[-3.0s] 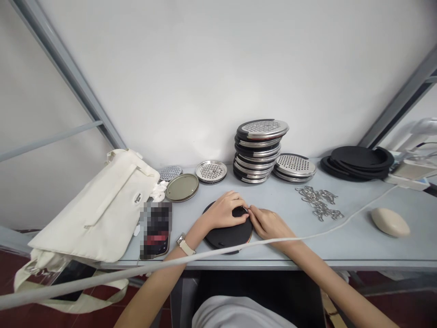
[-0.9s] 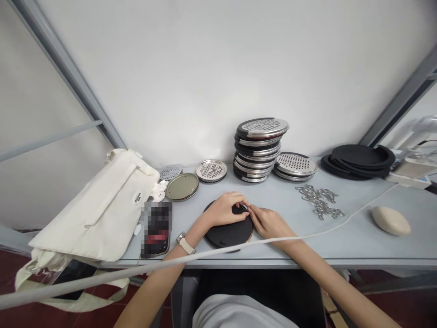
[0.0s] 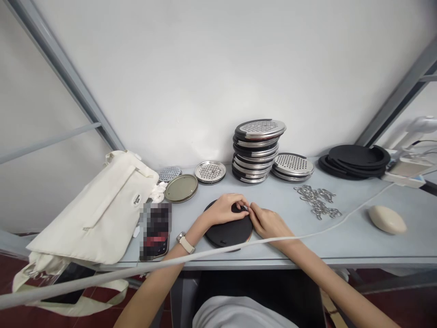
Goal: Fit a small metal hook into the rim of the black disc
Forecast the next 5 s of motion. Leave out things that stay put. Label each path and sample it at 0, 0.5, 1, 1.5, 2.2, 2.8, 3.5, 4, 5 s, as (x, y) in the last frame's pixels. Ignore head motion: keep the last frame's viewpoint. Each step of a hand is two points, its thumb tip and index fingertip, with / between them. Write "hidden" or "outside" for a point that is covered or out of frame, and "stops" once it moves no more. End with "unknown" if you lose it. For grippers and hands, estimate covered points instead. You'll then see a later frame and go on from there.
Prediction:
black round disc: (229, 226) (234, 219) (232, 221) stops
small metal hook: (247, 208) (254, 203) (252, 208) stops
left hand: (247, 214)/(250, 208) (255, 209)/(256, 202) (252, 214)/(255, 205) stops
right hand: (251, 212)/(252, 216) (258, 206)/(258, 212) (256, 210)/(256, 219) (255, 211)/(255, 217) (255, 210)/(260, 219) (256, 210)/(257, 216) (255, 210)/(254, 214) stops

